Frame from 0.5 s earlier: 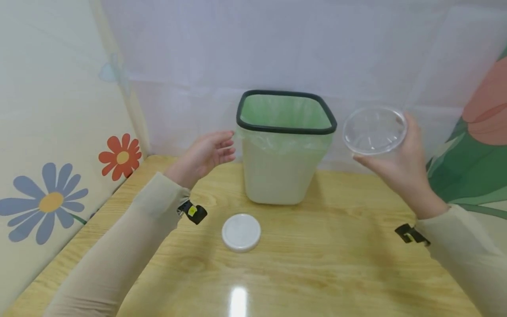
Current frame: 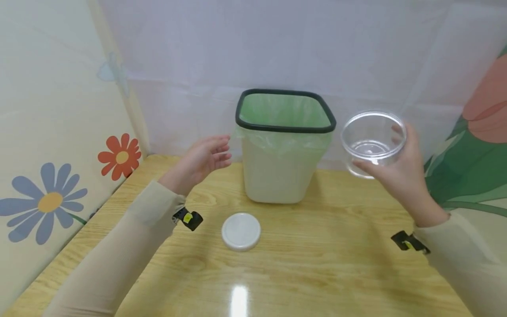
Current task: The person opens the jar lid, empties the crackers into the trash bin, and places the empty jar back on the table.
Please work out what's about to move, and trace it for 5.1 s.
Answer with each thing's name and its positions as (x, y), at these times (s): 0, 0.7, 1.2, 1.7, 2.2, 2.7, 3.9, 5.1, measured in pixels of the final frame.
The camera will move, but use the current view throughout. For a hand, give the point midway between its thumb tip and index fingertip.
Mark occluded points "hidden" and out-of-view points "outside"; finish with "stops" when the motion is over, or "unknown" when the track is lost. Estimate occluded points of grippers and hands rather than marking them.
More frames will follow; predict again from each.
clear plastic jar: (372, 145) (370, 155) (367, 163) (365, 169) (364, 175) (359, 182) (341, 204) (326, 220)
left hand: (220, 139) (218, 148) (215, 152) (211, 157) (212, 162) (213, 166) (212, 175) unknown
right hand: (365, 141) (365, 148) (363, 155) (362, 161) (363, 167) (358, 177) (339, 198) (325, 212)

